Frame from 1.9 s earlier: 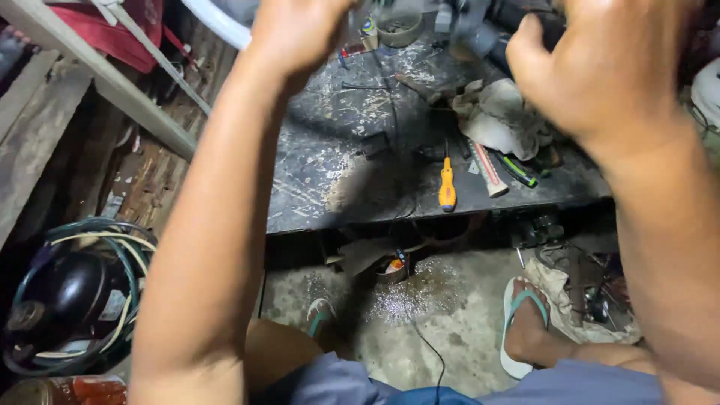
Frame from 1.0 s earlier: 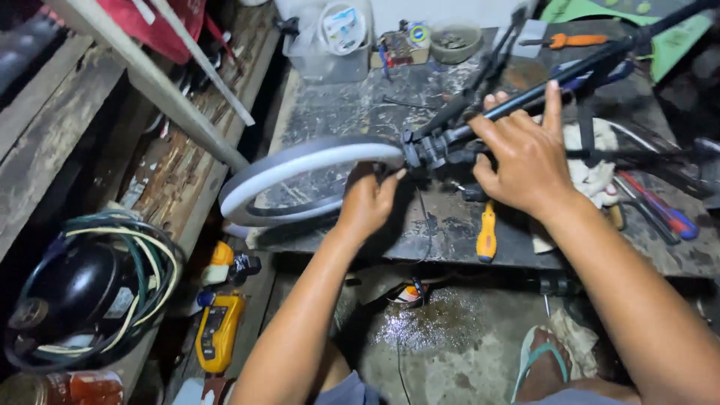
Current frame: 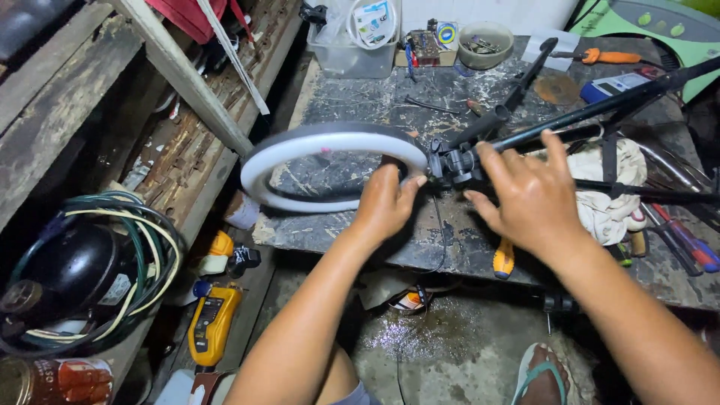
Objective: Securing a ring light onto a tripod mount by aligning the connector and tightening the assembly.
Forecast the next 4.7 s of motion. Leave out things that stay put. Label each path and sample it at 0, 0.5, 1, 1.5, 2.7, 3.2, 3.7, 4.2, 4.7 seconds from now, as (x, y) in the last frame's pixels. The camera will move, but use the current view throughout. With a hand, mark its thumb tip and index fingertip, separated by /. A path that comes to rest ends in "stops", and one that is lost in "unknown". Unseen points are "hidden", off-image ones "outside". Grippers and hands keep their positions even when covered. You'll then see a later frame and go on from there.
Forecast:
white ring light: (333, 169) (335, 171) (339, 158) (339, 169) (342, 177) (344, 184) stops
left hand: (418, 182)/(399, 190) (419, 185)/(400, 192) (424, 177)/(403, 181) (424, 185)/(404, 192) (434, 182)/(413, 185) (430, 175)/(407, 147) (432, 176)/(410, 146) (430, 180)/(407, 141) (438, 181)/(414, 147)
right hand: (475, 194)/(481, 152) (481, 181)/(500, 169) (489, 179)/(502, 170) (465, 187)/(476, 183) (495, 185)/(508, 159) (491, 181)/(504, 160) (491, 180)/(504, 162) (481, 175)/(495, 161) (453, 154)/(449, 140)

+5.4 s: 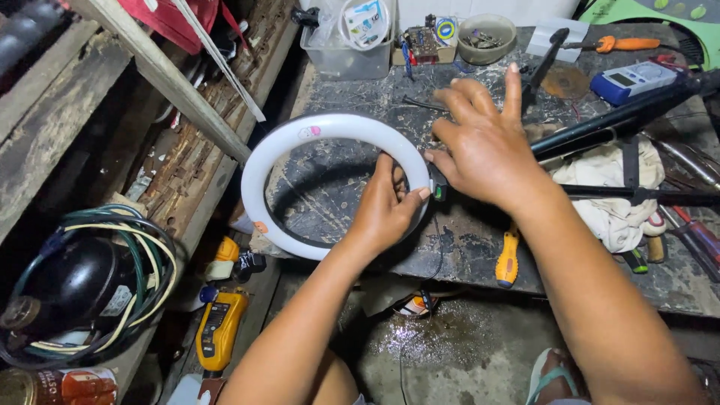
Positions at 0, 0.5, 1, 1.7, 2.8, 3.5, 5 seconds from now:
left hand: (426, 192)/(410, 158) (428, 191)/(409, 159) (433, 189)/(411, 164) (433, 188)/(413, 170) (436, 196)/(415, 169) (431, 194)/(411, 173) (433, 191)/(409, 157)
right hand: (428, 159)/(443, 152) (452, 159)/(430, 150) (446, 164)/(426, 155) (430, 164)/(442, 154) (438, 196)/(452, 166) (453, 185)/(456, 175) (448, 185)/(450, 173)

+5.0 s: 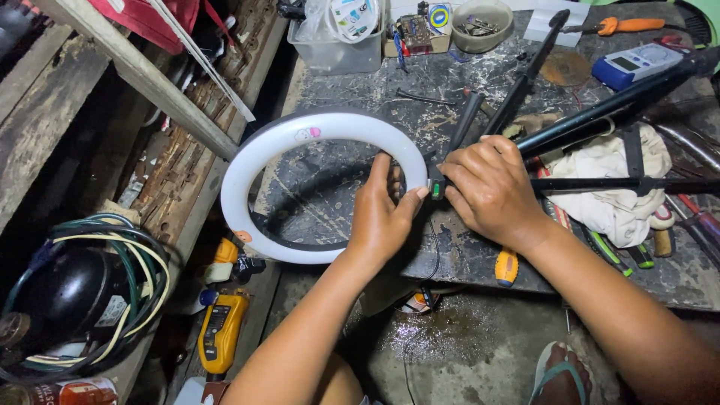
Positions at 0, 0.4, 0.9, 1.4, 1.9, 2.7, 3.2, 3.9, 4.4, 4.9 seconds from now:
white ring light: (324, 187) (325, 190) (326, 191) (327, 189) (331, 199) (324, 186) (330, 192) (329, 193) (336, 203) (344, 230)
black tripod: (591, 121) (586, 120) (586, 119) (595, 118) (589, 119) (591, 121) (598, 117) (612, 115) (614, 117) (623, 114)
left hand: (425, 191)/(398, 156) (426, 192)/(399, 156) (427, 189)/(396, 150) (429, 193)/(399, 154) (428, 197)/(407, 178) (431, 194)/(406, 155) (434, 194)/(415, 165) (434, 191)/(419, 168) (440, 202)/(421, 174) (435, 207)/(439, 182)
right hand: (440, 183)/(442, 171) (442, 181)/(444, 169) (442, 178)/(444, 168) (438, 193)/(442, 171) (438, 196)/(441, 170) (442, 189)/(447, 168) (461, 184)/(459, 165) (460, 179)/(454, 161) (471, 179)/(467, 173) (466, 176)/(463, 171)

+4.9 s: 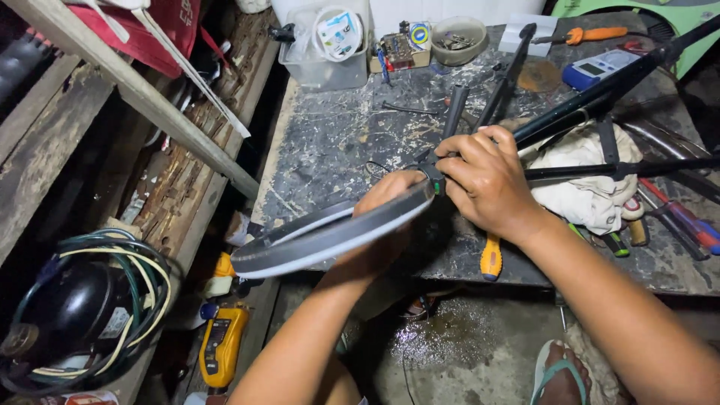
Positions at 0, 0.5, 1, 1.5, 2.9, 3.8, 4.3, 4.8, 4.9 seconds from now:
white ring light: (333, 231) (334, 230) (332, 215) (333, 214) (361, 231) (370, 255) (366, 249) (359, 255) (356, 264)
black tripod: (576, 113) (578, 112) (577, 112) (569, 119) (561, 124) (562, 130) (553, 134) stops
left hand: (416, 205)/(420, 183) (429, 193)/(427, 197) (436, 196)/(421, 188) (420, 179)/(408, 183) (427, 187)/(410, 192) (420, 211)/(406, 207) (386, 333)/(392, 321) (412, 225)/(423, 188) (416, 215)/(428, 181)
right hand: (444, 176)/(441, 171) (447, 178)/(439, 166) (449, 179)/(444, 172) (444, 181)/(442, 178) (451, 192)/(454, 187) (436, 220)/(430, 204) stops

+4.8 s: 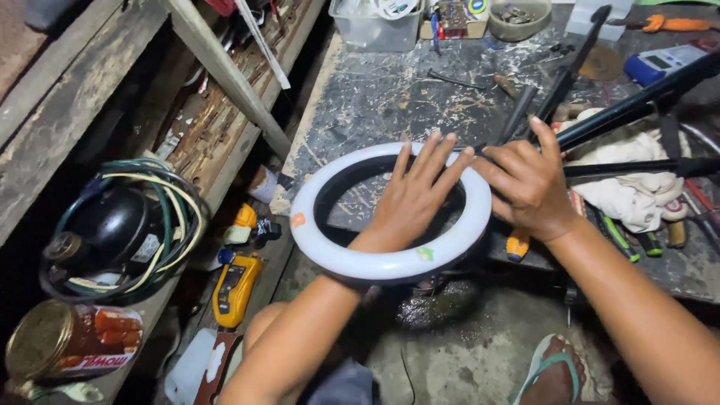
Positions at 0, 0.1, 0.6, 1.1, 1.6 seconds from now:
white ring light: (390, 213) (388, 221) (410, 224) (381, 210) (380, 212)
black tripod: (613, 118) (619, 115) (646, 102) (627, 73) (599, 62)
left hand: (447, 191)/(468, 153) (454, 181)/(473, 147) (482, 169)/(498, 147) (470, 163)/(483, 126) (459, 172)/(467, 136)
right hand: (470, 187)/(471, 163) (470, 188)/(471, 166) (514, 161)/(509, 148) (500, 143)/(505, 133) (494, 147)/(487, 136)

